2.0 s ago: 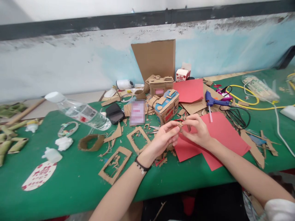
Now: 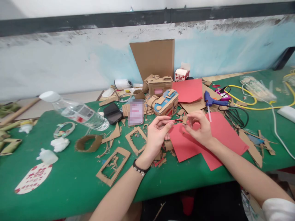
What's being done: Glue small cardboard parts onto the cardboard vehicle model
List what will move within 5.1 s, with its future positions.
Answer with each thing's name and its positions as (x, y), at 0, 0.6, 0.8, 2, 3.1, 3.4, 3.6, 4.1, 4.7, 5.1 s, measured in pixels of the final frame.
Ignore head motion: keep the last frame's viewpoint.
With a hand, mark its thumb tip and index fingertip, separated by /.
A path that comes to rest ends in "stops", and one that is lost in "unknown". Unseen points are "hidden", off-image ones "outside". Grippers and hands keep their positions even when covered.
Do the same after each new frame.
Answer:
small rolled cardboard piece: (185, 120) (183, 122) (182, 123) (180, 123) (181, 124) (180, 124) (180, 123) (181, 121) (181, 122) (180, 125)
left hand: (174, 121)/(169, 120) (177, 126)/(176, 118) (179, 128)/(177, 117) (178, 129)/(180, 119) (178, 131)/(181, 121) (174, 128)/(178, 120) (167, 124)/(168, 114) (159, 115)/(161, 112) (161, 117)/(160, 129) (178, 127)/(175, 118)
right hand: (184, 124)/(186, 117) (183, 125)/(184, 118) (182, 126)/(182, 119) (181, 126)/(181, 120) (180, 126)/(180, 121) (181, 125)/(180, 120) (182, 124)/(181, 120) (183, 123)/(182, 118) (183, 124)/(181, 119) (182, 126)/(180, 122)

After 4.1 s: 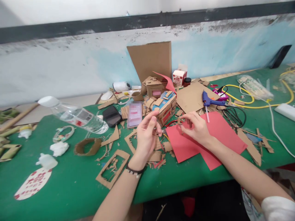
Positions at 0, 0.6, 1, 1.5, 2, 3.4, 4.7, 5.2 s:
left hand: (157, 116)/(159, 113) (158, 119)/(159, 131) (176, 128)/(173, 119) (177, 130)/(179, 126) (172, 127)/(172, 125) (176, 127)/(174, 124) (162, 124)/(164, 127) (173, 126)/(174, 123)
right hand: (182, 123)/(180, 119) (181, 125)/(179, 120) (180, 127)/(178, 122) (180, 129)/(179, 124) (179, 128)/(179, 124) (177, 131)/(178, 124) (178, 126)/(180, 122) (179, 128)/(182, 121)

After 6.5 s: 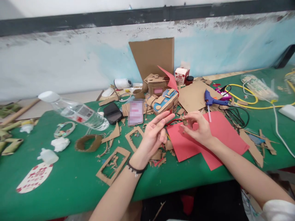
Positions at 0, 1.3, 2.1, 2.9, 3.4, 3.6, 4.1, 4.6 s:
small rolled cardboard piece: (185, 122) (176, 125) (170, 120) (177, 125) (177, 125) (178, 125) (179, 125) (175, 122)
left hand: (168, 120)/(169, 113) (177, 126)/(175, 125) (172, 120)/(168, 118) (178, 126)/(177, 122) (177, 125)/(177, 124) (180, 128)/(180, 122) (179, 130)/(180, 122) (177, 126)/(174, 119)
right hand: (182, 126)/(184, 118) (178, 134)/(177, 124) (187, 125)/(187, 125) (180, 127)/(178, 121) (181, 127)/(178, 124) (179, 127)/(179, 122) (180, 124)/(179, 123) (196, 109)/(196, 112)

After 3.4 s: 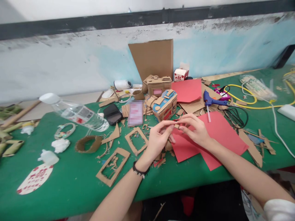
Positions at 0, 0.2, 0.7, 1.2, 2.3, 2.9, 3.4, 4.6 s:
right hand: (180, 127)/(177, 124) (178, 127)/(179, 123) (179, 125)/(178, 123) (195, 110)/(195, 112) (189, 119)/(186, 120) (179, 125)/(176, 121) (182, 125)/(180, 124) (182, 126)/(178, 126)

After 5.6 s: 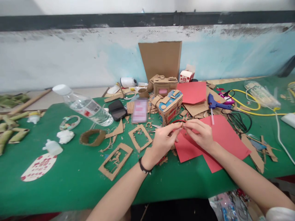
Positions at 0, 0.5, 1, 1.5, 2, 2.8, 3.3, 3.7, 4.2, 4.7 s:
left hand: (180, 128)/(183, 126) (179, 129)/(183, 127) (182, 129)/(183, 126) (181, 130)/(185, 128) (184, 129)/(183, 127) (184, 131)/(182, 118) (183, 132)/(184, 124) (183, 132)/(187, 127) (184, 133)/(183, 121) (184, 132)/(185, 125)

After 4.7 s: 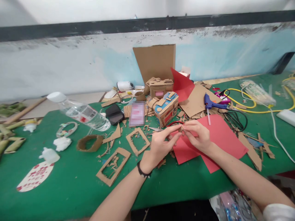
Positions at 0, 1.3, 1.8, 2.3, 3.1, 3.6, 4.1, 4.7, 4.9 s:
small rolled cardboard piece: (181, 130) (182, 130) (181, 128) (183, 130) (181, 126) (181, 122) (178, 121) (165, 118) (170, 121)
left hand: (180, 134)/(181, 126) (180, 133)/(182, 127) (180, 134)/(180, 124) (180, 133)/(184, 129) (183, 135)/(179, 118) (180, 132)/(178, 122) (178, 130)/(176, 122) (165, 121)/(166, 115) (170, 123)/(170, 117)
right hand: (185, 130)/(182, 129) (184, 129)/(183, 128) (184, 130)/(182, 129) (185, 131)/(183, 130) (183, 125)/(182, 124) (184, 123)/(182, 122) (184, 126)/(182, 120) (197, 114)/(203, 103) (189, 123)/(196, 105)

